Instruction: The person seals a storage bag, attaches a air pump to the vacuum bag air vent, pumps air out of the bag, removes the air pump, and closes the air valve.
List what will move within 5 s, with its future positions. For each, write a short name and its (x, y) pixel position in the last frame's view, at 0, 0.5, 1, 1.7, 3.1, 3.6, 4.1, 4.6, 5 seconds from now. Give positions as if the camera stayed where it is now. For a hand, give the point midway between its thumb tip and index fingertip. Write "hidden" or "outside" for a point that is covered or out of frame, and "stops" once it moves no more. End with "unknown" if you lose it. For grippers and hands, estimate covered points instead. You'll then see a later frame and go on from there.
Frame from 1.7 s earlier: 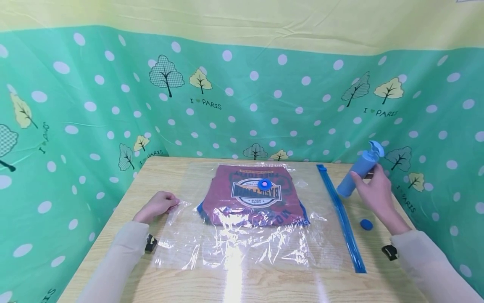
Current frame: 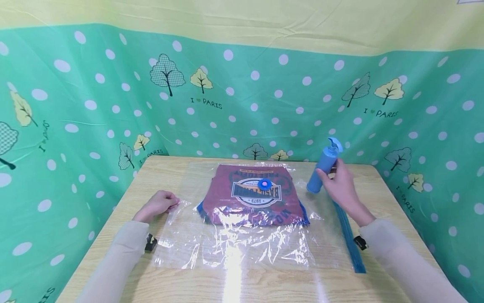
blue hand air pump: (324, 167) (316, 164) (309, 163) (294, 162) (267, 161) stops
left hand: (173, 205) (173, 205) (173, 205) (173, 205) (181, 183) (254, 172) (266, 169) (267, 171) (269, 172)
right hand: (322, 164) (315, 163) (307, 162) (290, 159) (264, 158) (262, 157) (261, 152) (263, 147) (265, 146)

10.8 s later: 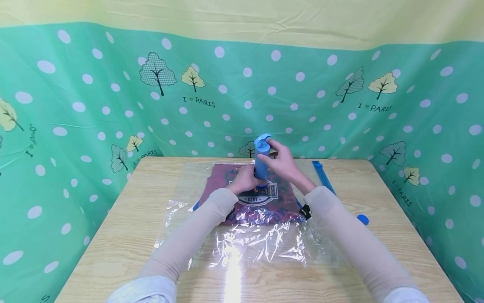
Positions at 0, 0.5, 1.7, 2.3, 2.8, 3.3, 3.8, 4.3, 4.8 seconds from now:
right hand: (260, 146) (257, 150) (260, 146) (261, 136) (258, 138) (255, 141) (256, 142) (257, 142) (263, 108)

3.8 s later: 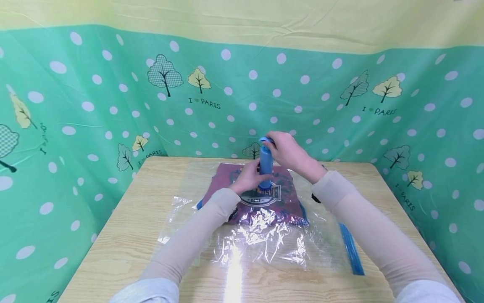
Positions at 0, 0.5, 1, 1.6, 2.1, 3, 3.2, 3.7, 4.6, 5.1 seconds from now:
right hand: (261, 144) (261, 144) (269, 110) (265, 114) (265, 134) (263, 140) (265, 132) (270, 100) (273, 89) (264, 141)

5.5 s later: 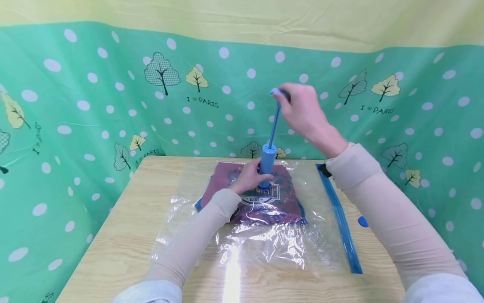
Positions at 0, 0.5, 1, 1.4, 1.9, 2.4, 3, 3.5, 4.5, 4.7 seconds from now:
right hand: (271, 95) (264, 135) (269, 102) (269, 101) (265, 136) (278, 87) (266, 133) (274, 93) (274, 87) (269, 106)

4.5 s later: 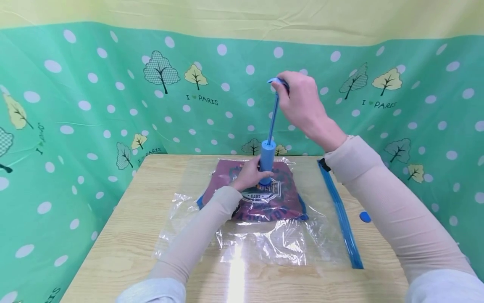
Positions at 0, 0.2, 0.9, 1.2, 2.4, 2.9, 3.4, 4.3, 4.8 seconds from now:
right hand: (271, 83) (267, 102) (267, 95) (268, 89) (264, 119) (266, 112) (265, 105) (269, 83) (262, 137)

